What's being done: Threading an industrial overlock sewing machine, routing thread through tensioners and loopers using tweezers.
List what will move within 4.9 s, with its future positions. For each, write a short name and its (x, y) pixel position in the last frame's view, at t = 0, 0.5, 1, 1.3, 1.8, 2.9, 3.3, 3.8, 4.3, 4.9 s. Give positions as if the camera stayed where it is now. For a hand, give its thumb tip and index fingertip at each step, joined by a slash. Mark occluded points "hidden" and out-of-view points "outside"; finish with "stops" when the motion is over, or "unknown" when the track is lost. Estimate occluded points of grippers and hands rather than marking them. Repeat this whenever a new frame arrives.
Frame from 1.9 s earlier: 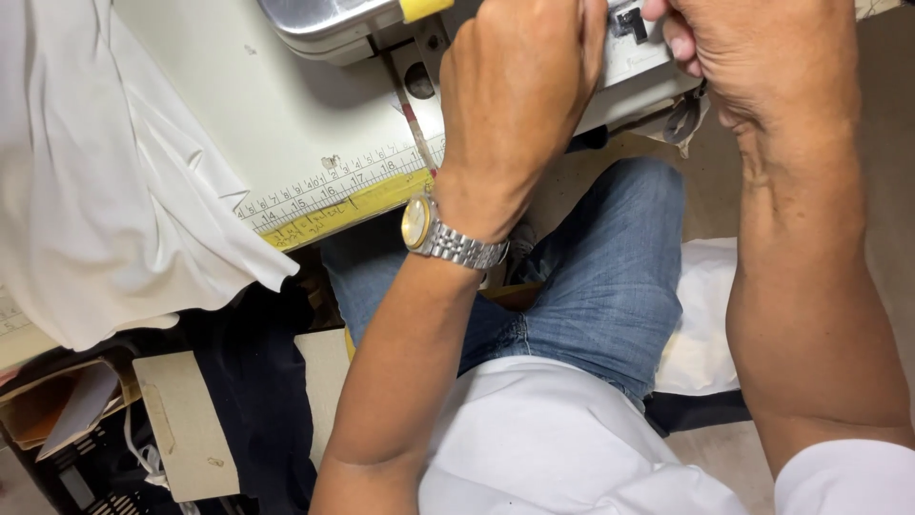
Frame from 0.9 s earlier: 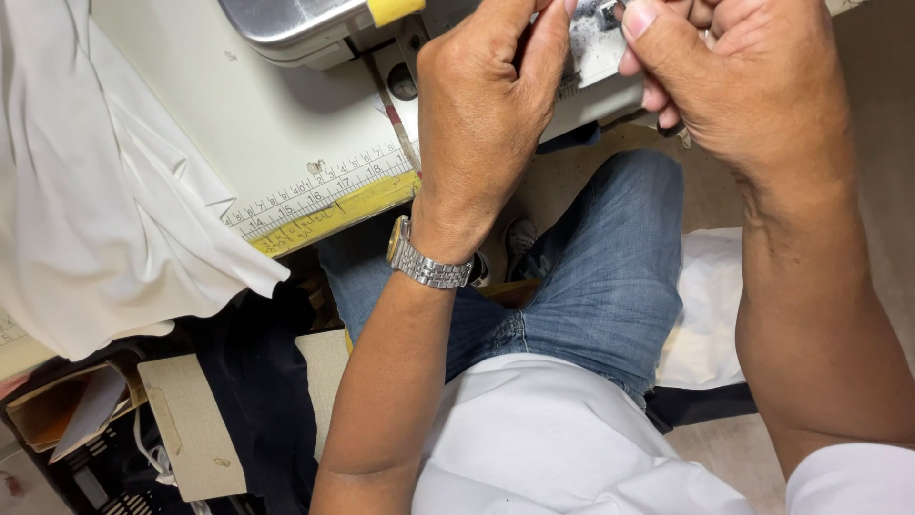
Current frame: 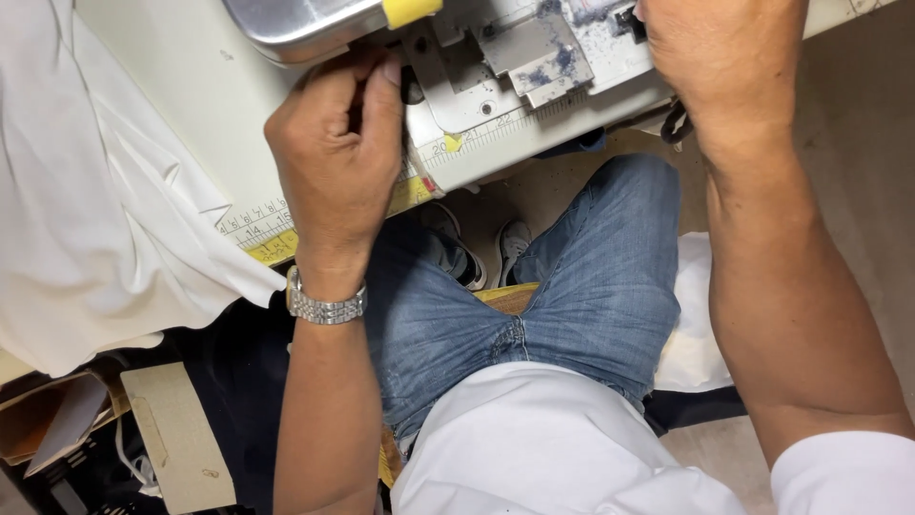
left hand: (389, 64)/(379, 119) (394, 74)/(396, 87) stops
right hand: outside/(649, 2) outside outside outside outside outside outside outside outside/(671, 4) (650, 22)/(651, 31)

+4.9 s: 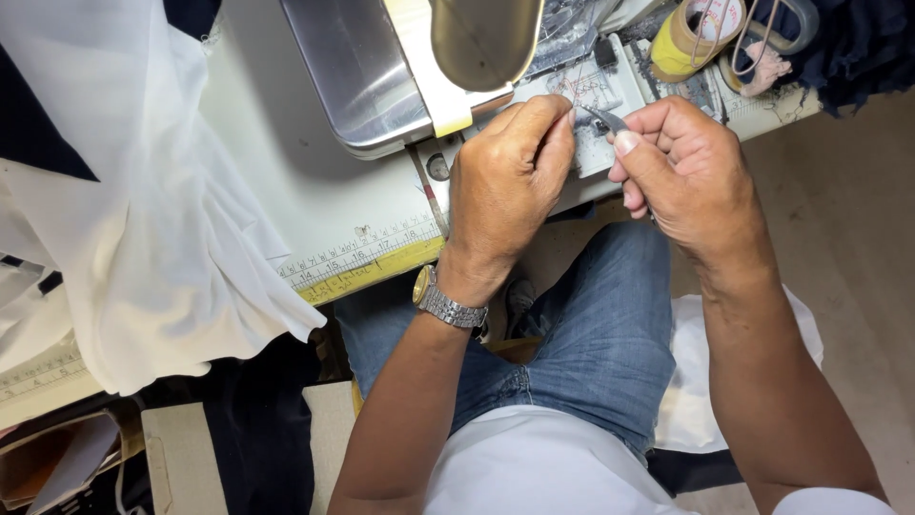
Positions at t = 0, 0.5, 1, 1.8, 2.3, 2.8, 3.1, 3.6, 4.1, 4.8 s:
left hand: (567, 118)/(565, 126) (567, 120)/(568, 129) (441, 170)/(444, 171) (442, 174)/(443, 180) stops
right hand: (618, 137)/(619, 143) (614, 132)/(619, 138) (624, 38)/(621, 81) (617, 24)/(638, 28) (618, 25)/(638, 32) (619, 23)/(638, 42) (624, 27)/(641, 38) (635, 33)/(658, 31) (647, 34)/(645, 82) (639, 48)/(640, 93)

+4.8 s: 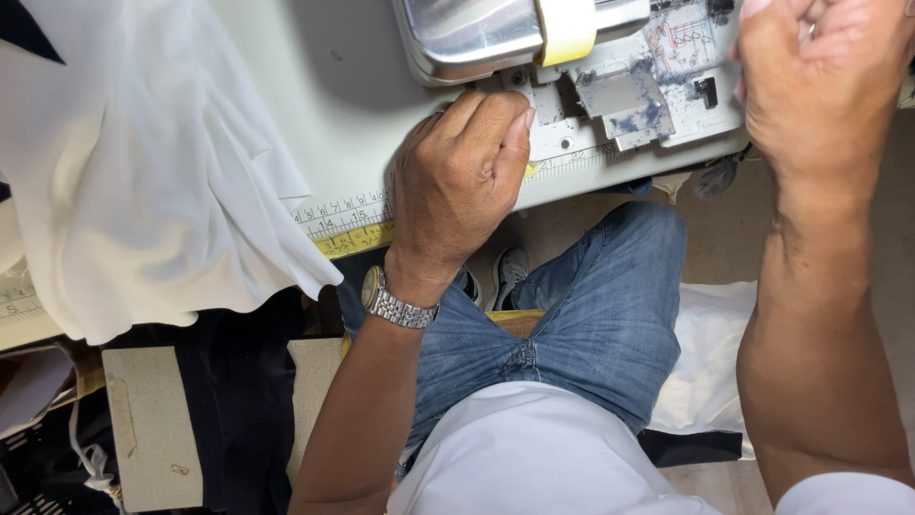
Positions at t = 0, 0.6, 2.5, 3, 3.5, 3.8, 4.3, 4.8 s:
curved metal tweezers: hidden (725, 54) hidden hidden hidden hidden (692, 6) (659, 147)
left hand: (517, 113)/(518, 124) (685, 76)/(677, 26) (507, 107)/(500, 117) (506, 107)/(499, 115) (507, 108)/(500, 116) (507, 107)/(500, 115) (508, 104)/(503, 114) (631, 132)/(659, 107)
right hand: outside/(760, 46) (734, 73)/(744, 79) outside/(806, 41) outside/(800, 43) outside/(792, 45) (743, 4)/(783, 53) (711, 20)/(698, 54) (671, 166)/(671, 172)

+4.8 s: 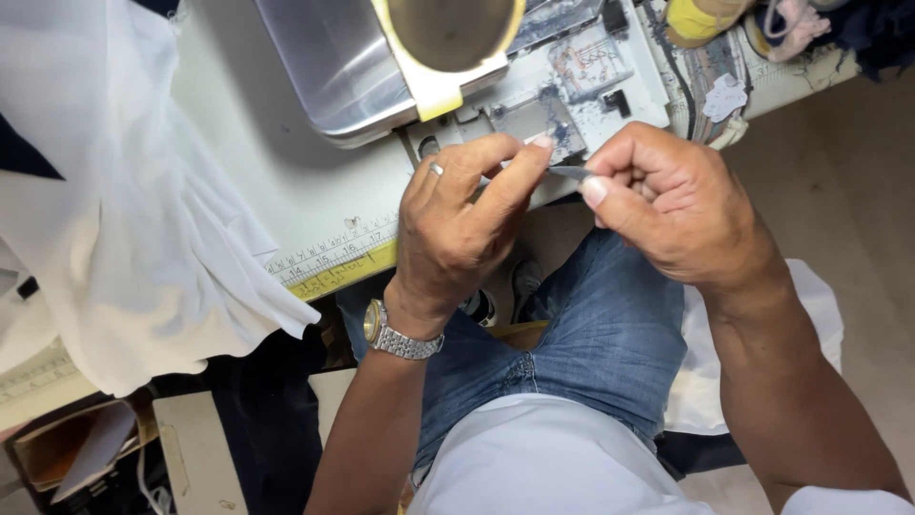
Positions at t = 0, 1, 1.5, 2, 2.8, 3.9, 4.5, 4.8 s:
curved metal tweezers: (573, 172) (547, 72) (531, 10) (526, 14) (573, 19) (585, 30) (561, 25) (606, 66)
left hand: (528, 168)/(543, 146) (486, 159)/(489, 156) (487, 158)/(490, 157) (485, 159)/(491, 158) stops
right hand: (587, 188)/(590, 192) outside/(588, 30) (550, 17)/(556, 29) (532, 36)/(552, 27) (561, 21)/(589, 39) (574, 24)/(584, 44) (555, 33)/(578, 34) (615, 68)/(619, 75)

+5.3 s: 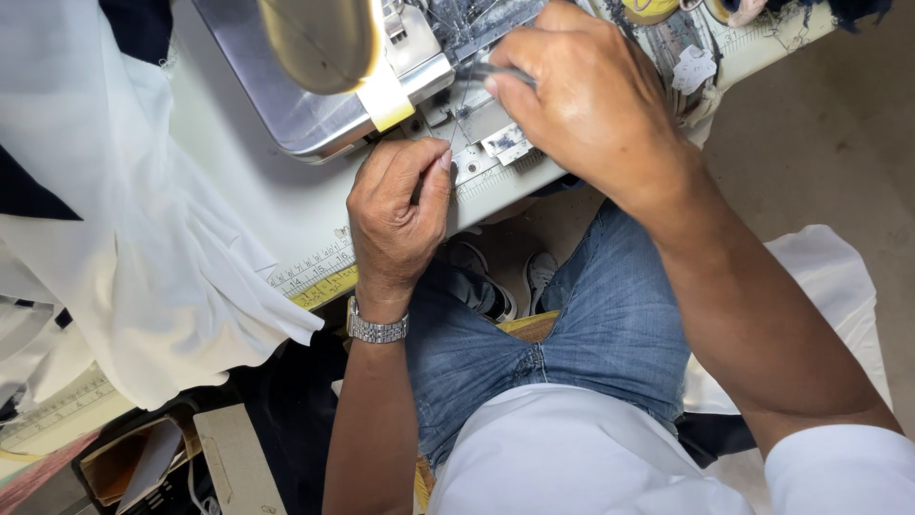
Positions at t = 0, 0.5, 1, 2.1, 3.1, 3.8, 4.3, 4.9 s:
curved metal tweezers: (500, 74) (503, 23) (570, 56) (522, 158) (525, 151) (528, 147) (551, 39) hidden
thin dark sewing thread: (459, 114) (448, 123) (452, 124) (505, 119) (510, 119) (517, 110) (522, 38) hidden
left hand: (442, 155)/(447, 152) (435, 158)/(440, 152) (436, 162)/(439, 157) (474, 157)/(488, 151) (471, 142)/(483, 153) (486, 144)/(500, 148) (438, 154)/(463, 75) (434, 138)/(437, 129)
right hand: (491, 81)/(501, 64) (535, 14)/(534, 25) (581, 79)/(588, 51) (557, 144)/(539, 140) (569, 135)/(552, 143) (560, 135)/(549, 137) (616, 16)/(614, 69) outside/(576, 49)

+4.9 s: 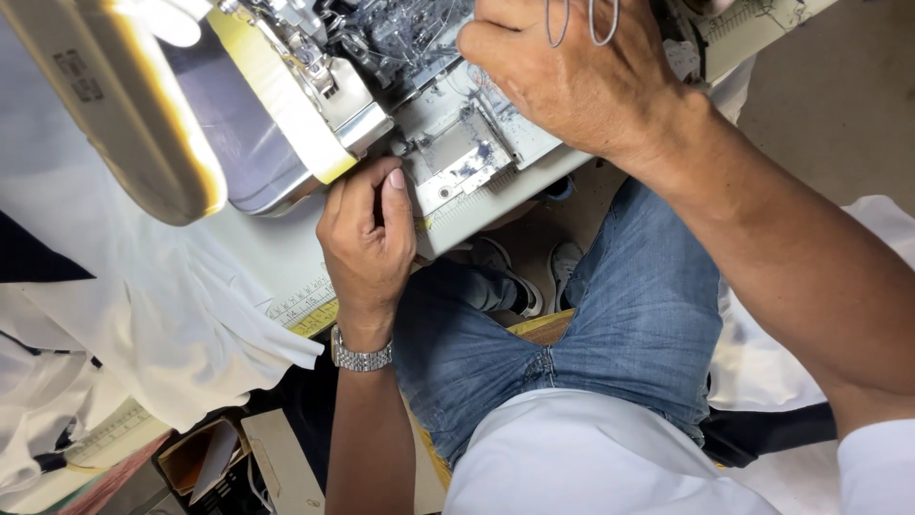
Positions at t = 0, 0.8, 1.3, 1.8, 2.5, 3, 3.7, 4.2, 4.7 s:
curved metal tweezers: hidden hidden hidden hidden hidden (483, 104) (516, 154) (440, 60) (480, 45)
left hand: (394, 176)/(398, 165) (397, 179)/(404, 173) (396, 179)/(403, 173) (398, 179)/(405, 172) (397, 180)/(404, 171) (396, 184)/(400, 169) (442, 179)/(441, 176) (418, 179)/(419, 172) (419, 182)/(420, 177)
right hand: (520, 16)/(530, 68) (524, 6)/(532, 62) (513, 9)/(529, 70) (495, 15)/(513, 63) (476, 43)/(478, 74) (509, 83)/(509, 107) (504, 162)/(517, 143) (440, 74)/(459, 57) (465, 37)/(489, 48)

